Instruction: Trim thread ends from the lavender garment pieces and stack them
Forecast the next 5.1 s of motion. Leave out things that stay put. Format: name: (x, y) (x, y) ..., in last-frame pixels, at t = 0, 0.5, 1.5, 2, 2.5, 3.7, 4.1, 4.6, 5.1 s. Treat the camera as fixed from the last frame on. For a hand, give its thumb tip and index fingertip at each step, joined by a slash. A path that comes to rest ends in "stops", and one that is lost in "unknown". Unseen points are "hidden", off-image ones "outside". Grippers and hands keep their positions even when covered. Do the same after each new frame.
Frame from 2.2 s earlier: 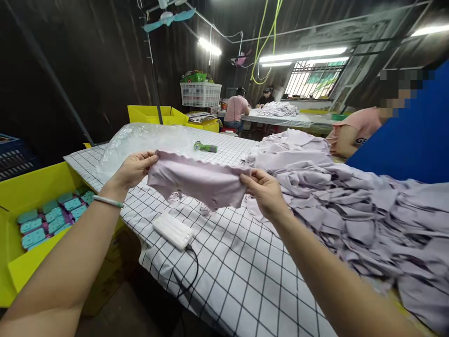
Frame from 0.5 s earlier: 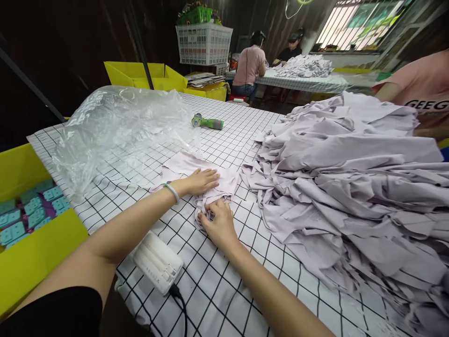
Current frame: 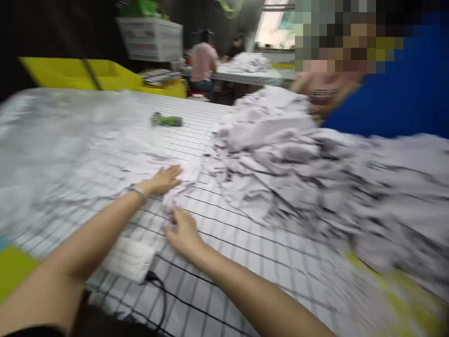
lavender strapped garment: hidden outside hidden (268, 321) (237, 285) (244, 312) (231, 291) (240, 298) (256, 312)
left hand: (183, 182)/(183, 173) (326, 255)/(320, 234) unknown
right hand: (160, 231)/(163, 214) outside/(418, 333) unknown

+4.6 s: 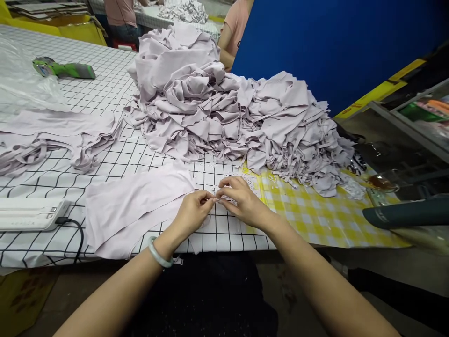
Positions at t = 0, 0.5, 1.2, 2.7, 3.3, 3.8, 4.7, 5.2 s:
lavender strapped garment: (139, 206) (138, 204) (136, 202) (133, 197) (136, 204) (136, 204) (135, 204) (141, 209)
left hand: (218, 201)/(217, 204) (218, 203)/(217, 206) (177, 202)/(180, 194) (168, 197)/(180, 190) (179, 209)/(182, 189) (184, 203)/(184, 188) (184, 204)/(183, 186) (83, 219)/(88, 208)
right hand: (220, 199)/(215, 199) (219, 195)/(213, 199) (198, 208)/(197, 218) (182, 200)/(180, 212) (207, 224)/(201, 220) (218, 208)/(213, 209) (221, 218)/(221, 212) (197, 257)/(192, 251)

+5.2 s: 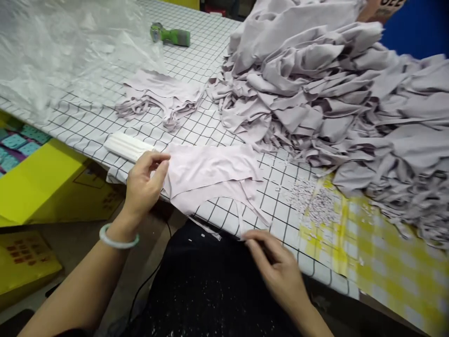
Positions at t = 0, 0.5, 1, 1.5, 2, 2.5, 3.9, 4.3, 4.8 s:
lavender strapped garment: (213, 173) (207, 177) (201, 177) (198, 170) (206, 168) (208, 162) (207, 161) (207, 165) (209, 170)
left hand: (171, 163)/(175, 156) (174, 215)/(191, 213) (187, 211)/(193, 213) (187, 210)/(191, 214) (188, 190)/(196, 187) (198, 175)/(200, 179) (199, 175)/(201, 180) (196, 183)/(206, 178) (165, 147)/(160, 148)
right hand: (247, 240)/(242, 232) (184, 226)/(183, 231) (232, 230)/(220, 228) (229, 141)/(224, 143) (215, 178)/(211, 188) (205, 175)/(201, 181) (202, 178)/(200, 184) (204, 217)/(193, 223) (251, 152)/(255, 156)

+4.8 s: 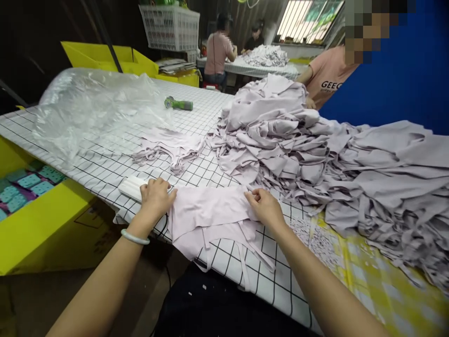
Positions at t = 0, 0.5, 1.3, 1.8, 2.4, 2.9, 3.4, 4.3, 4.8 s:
stack of lavender garments: (170, 149) (170, 149) (170, 149) (170, 149) (173, 143) (261, 182) hidden outside outside
lavender strapped garment: (212, 211) (219, 212) (150, 141) (170, 145) (175, 137) hidden hidden hidden hidden
left hand: (174, 190)/(169, 190) (203, 205)/(203, 205) (117, 119)/(115, 115) (156, 128)/(153, 129) unknown
right hand: (248, 194)/(252, 197) (252, 189)/(256, 187) (190, 130)/(193, 131) (198, 139)/(196, 136) (188, 136)/(193, 139) unknown

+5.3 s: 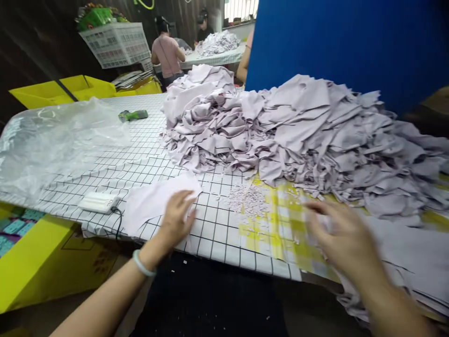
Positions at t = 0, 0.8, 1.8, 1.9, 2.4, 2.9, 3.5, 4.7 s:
lavender strapped garment: (158, 201) (169, 217) (163, 226) (165, 233) (206, 211) (198, 205) stops
left hand: (195, 211)/(200, 202) (144, 191)/(152, 197) (107, 220)/(123, 206) (89, 211)/(102, 192) (167, 211)/(171, 202) (225, 254)/(233, 250) (241, 251)/(246, 243) (212, 241)/(214, 245)
right hand: (281, 209)/(274, 205) (161, 204)/(156, 182) unknown

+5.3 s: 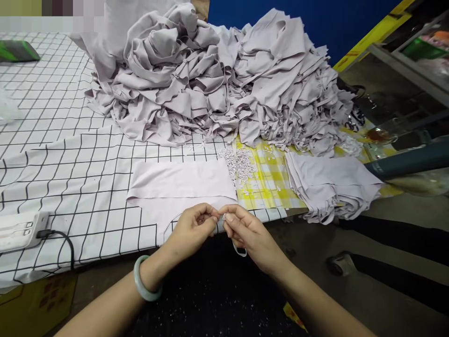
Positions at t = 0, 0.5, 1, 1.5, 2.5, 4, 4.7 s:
lavender strapped garment: (181, 187) (182, 181) (181, 177) (179, 174) (180, 175) (186, 181) (187, 189)
left hand: (220, 217)/(219, 218) (194, 200)/(200, 198) (186, 187)/(190, 191) (187, 186)/(189, 191) (188, 187)/(192, 191) (181, 197)/(184, 178) (168, 208)/(153, 175)
right hand: (224, 214)/(220, 215) (209, 206)/(213, 214) (192, 182)/(194, 190) (192, 178)/(194, 186) (192, 182)/(196, 190) (225, 199)/(225, 194) (230, 186)/(227, 191)

